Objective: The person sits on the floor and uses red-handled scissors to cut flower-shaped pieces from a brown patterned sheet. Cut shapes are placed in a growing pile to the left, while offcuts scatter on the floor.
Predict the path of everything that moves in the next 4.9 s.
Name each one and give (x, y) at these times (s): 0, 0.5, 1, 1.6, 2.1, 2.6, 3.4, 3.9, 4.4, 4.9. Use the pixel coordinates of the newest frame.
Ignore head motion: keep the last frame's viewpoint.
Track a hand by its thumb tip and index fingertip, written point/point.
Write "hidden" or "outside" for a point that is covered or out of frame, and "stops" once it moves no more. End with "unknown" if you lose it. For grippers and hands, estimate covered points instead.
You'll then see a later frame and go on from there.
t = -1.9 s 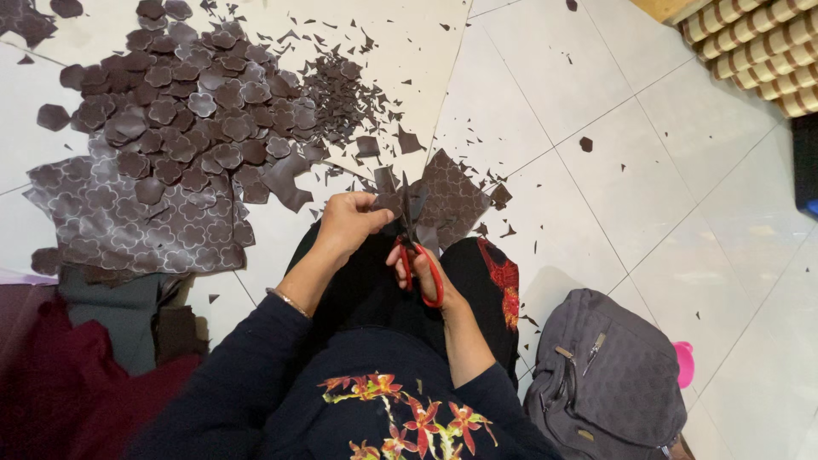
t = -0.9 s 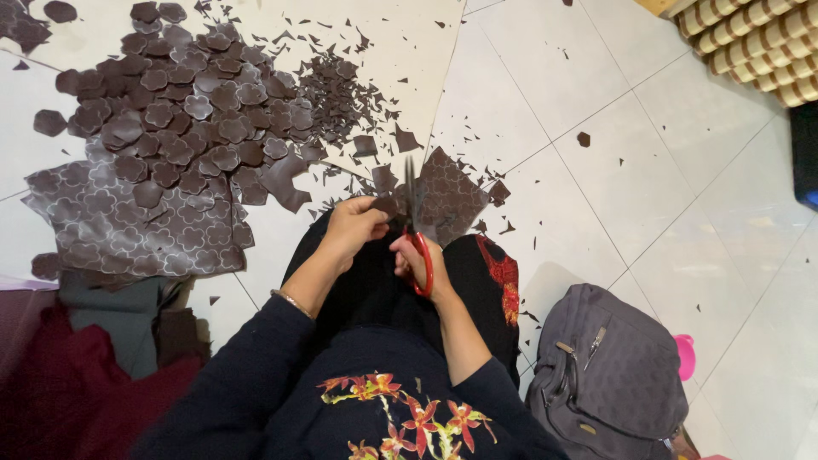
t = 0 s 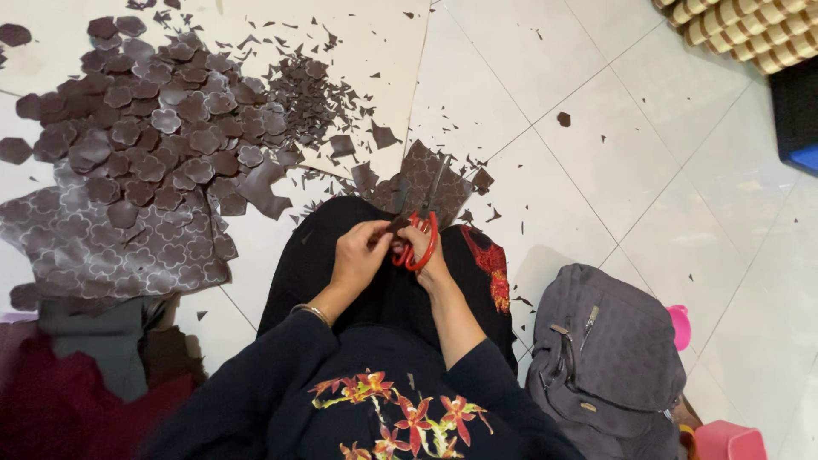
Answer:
red-handled scissors: (423, 218) (444, 223) (553, 238) (446, 214) (446, 211) (448, 211) (446, 208) (448, 210) stops
small brown patterned piece: (397, 225) (414, 222) (533, 216) (417, 213) (414, 211) (416, 209) (416, 207) (418, 207) (416, 210) (423, 207)
left hand: (389, 235)/(387, 223) (313, 215)/(312, 204) (247, 274)/(202, 259) (247, 275)/(204, 260) (246, 275)/(202, 258) (246, 275)/(202, 257) (248, 275)/(204, 257) stops
right hand: (403, 228)/(398, 225) (421, 223)/(424, 219) (521, 230)/(532, 224) (422, 220)/(429, 209) (419, 218)/(426, 209) (419, 215)/(423, 210) (420, 214)/(423, 212) (420, 214)/(422, 212) (420, 216)/(421, 213) (425, 211)/(433, 211)

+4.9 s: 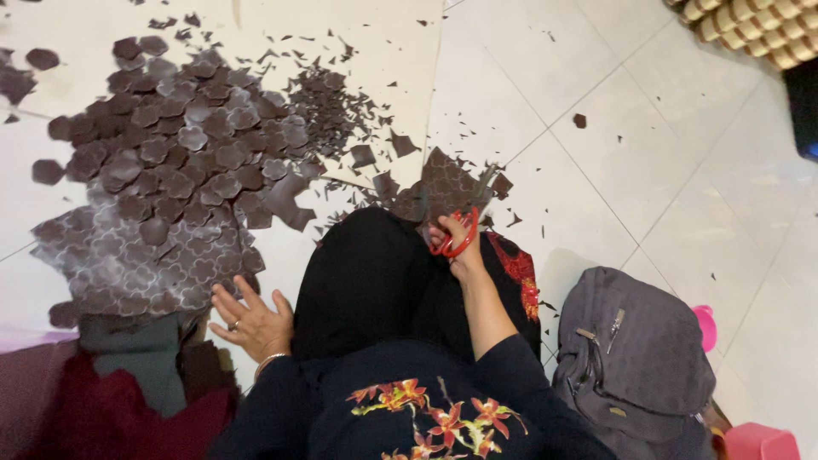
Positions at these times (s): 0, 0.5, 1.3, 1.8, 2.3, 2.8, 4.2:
red-handled scissors: (469, 216) (473, 216) (478, 216) (480, 215) (482, 214) (483, 214) (513, 199)
left hand: (274, 285)/(231, 270) (278, 286)/(236, 269) (288, 286)/(247, 270) (290, 287)/(249, 271) (291, 287)/(250, 270) (294, 287)/(254, 272) (289, 285)/(247, 269)
right hand: (442, 216)/(449, 215) (448, 217)/(451, 216) (452, 216)/(455, 216) (453, 218)/(457, 218) (454, 215)/(456, 219) (457, 215)/(457, 218) (489, 190)/(487, 191)

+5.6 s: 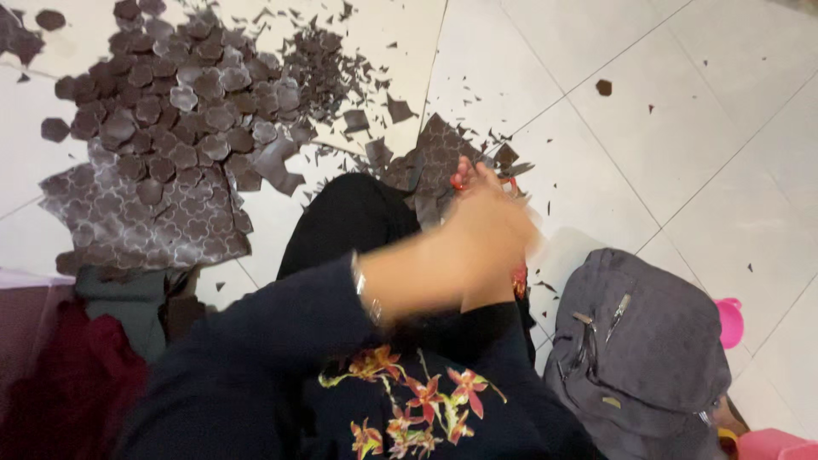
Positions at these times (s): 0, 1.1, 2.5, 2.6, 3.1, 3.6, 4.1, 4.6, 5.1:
red-handled scissors: (498, 183) (493, 172) (454, 271) (448, 273) (443, 272) (439, 272) (440, 272) (441, 273) (447, 272)
small brown patterned piece: hidden (422, 169) (399, 216) (398, 218) (399, 226) stops
left hand: (502, 204)/(493, 178) (424, 176)/(421, 170) (409, 224)/(398, 207) (412, 226)/(401, 209) (417, 234)/(405, 217) (416, 235)/(404, 218) (416, 237)/(405, 218) (415, 236)/(405, 216) (415, 238)/(401, 210)
right hand: (479, 156)/(468, 152) (473, 159)/(467, 162) (448, 303)/(428, 254) (444, 309)/(421, 259) (443, 322)/(416, 274) (452, 319)/(411, 278) (457, 318)/(414, 281) (461, 318)/(419, 285) (467, 318)/(432, 295)

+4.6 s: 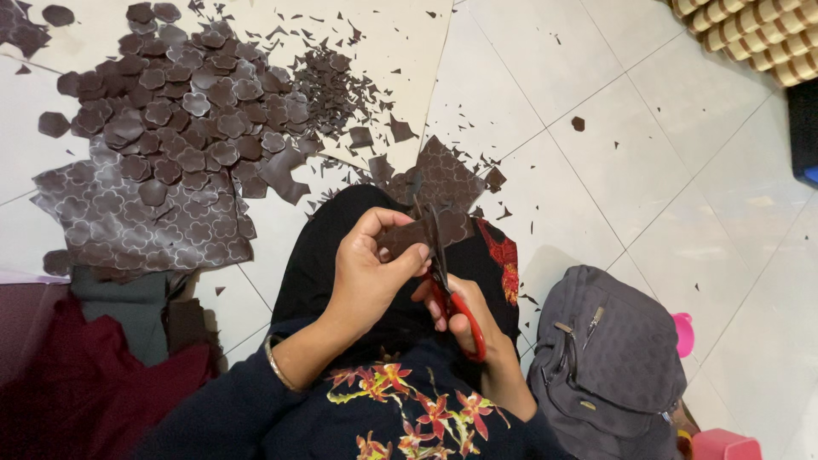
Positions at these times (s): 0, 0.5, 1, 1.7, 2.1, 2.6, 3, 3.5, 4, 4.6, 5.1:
right hand: (468, 322)/(417, 294) (473, 322)/(429, 304) (485, 319)/(432, 309) (496, 316)/(431, 321) (488, 321)/(426, 316) (485, 322)/(430, 320) (482, 313)/(432, 318) (485, 309)/(443, 315) (483, 304)/(451, 318) (483, 316)/(449, 323) (501, 318)/(430, 313)

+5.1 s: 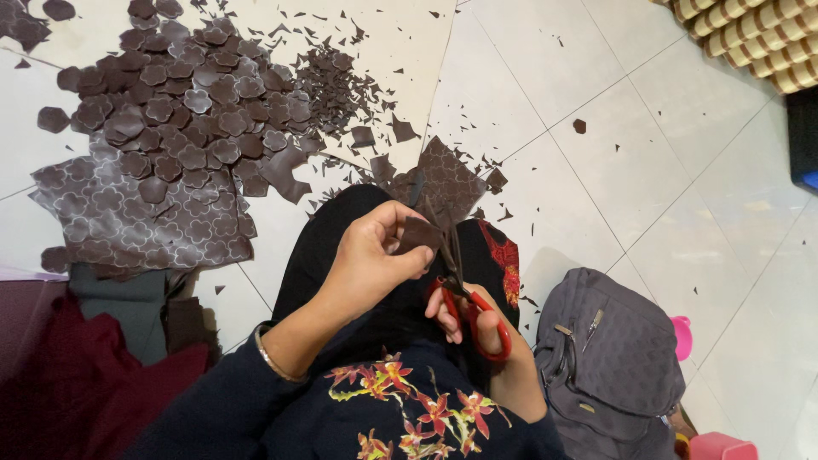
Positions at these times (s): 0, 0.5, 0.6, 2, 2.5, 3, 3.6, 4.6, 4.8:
left hand: (429, 250)/(426, 230) (427, 254)/(424, 226) (426, 252)/(425, 226) (426, 249)/(420, 226) (426, 248)/(421, 227) (427, 248)/(429, 239) (421, 249)/(425, 241) (429, 233)/(424, 236) (428, 235)/(427, 235)
right hand: (503, 319)/(431, 314) (500, 317)/(446, 321) (497, 316)/(441, 318) (487, 317)/(434, 307) (484, 312)/(433, 309) (485, 316)/(421, 288) (498, 324)/(441, 311) (485, 315)/(440, 311) (479, 311)/(440, 312)

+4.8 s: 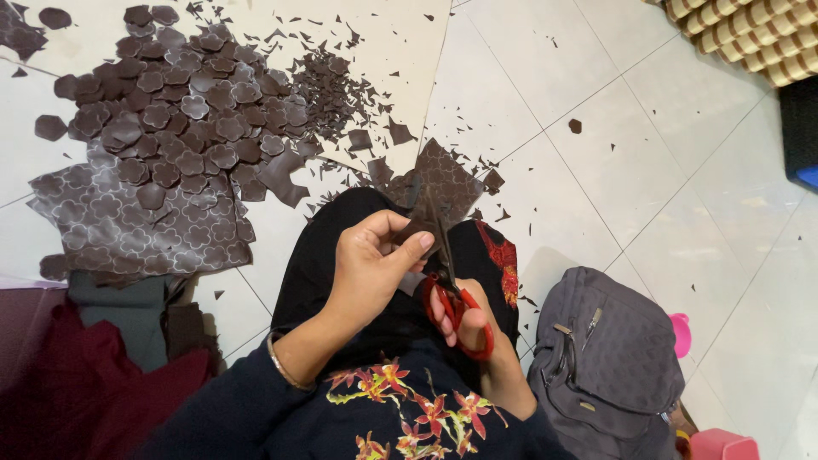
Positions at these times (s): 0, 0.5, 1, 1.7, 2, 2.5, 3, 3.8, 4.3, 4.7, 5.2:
left hand: (426, 237)/(425, 237) (423, 246)/(421, 213) (422, 251)/(419, 214) (427, 246)/(426, 216) (429, 247)/(427, 215) (429, 248)/(428, 220) (420, 242)/(424, 194) stops
right hand: (478, 311)/(440, 313) (478, 320)/(423, 287) (486, 324)/(420, 294) (487, 315)/(426, 286) (484, 313)/(436, 309) (464, 307)/(444, 315) (480, 318)/(429, 292) (485, 317)/(434, 306) (485, 318)/(420, 305) (488, 319)/(434, 313) (486, 315)/(433, 313)

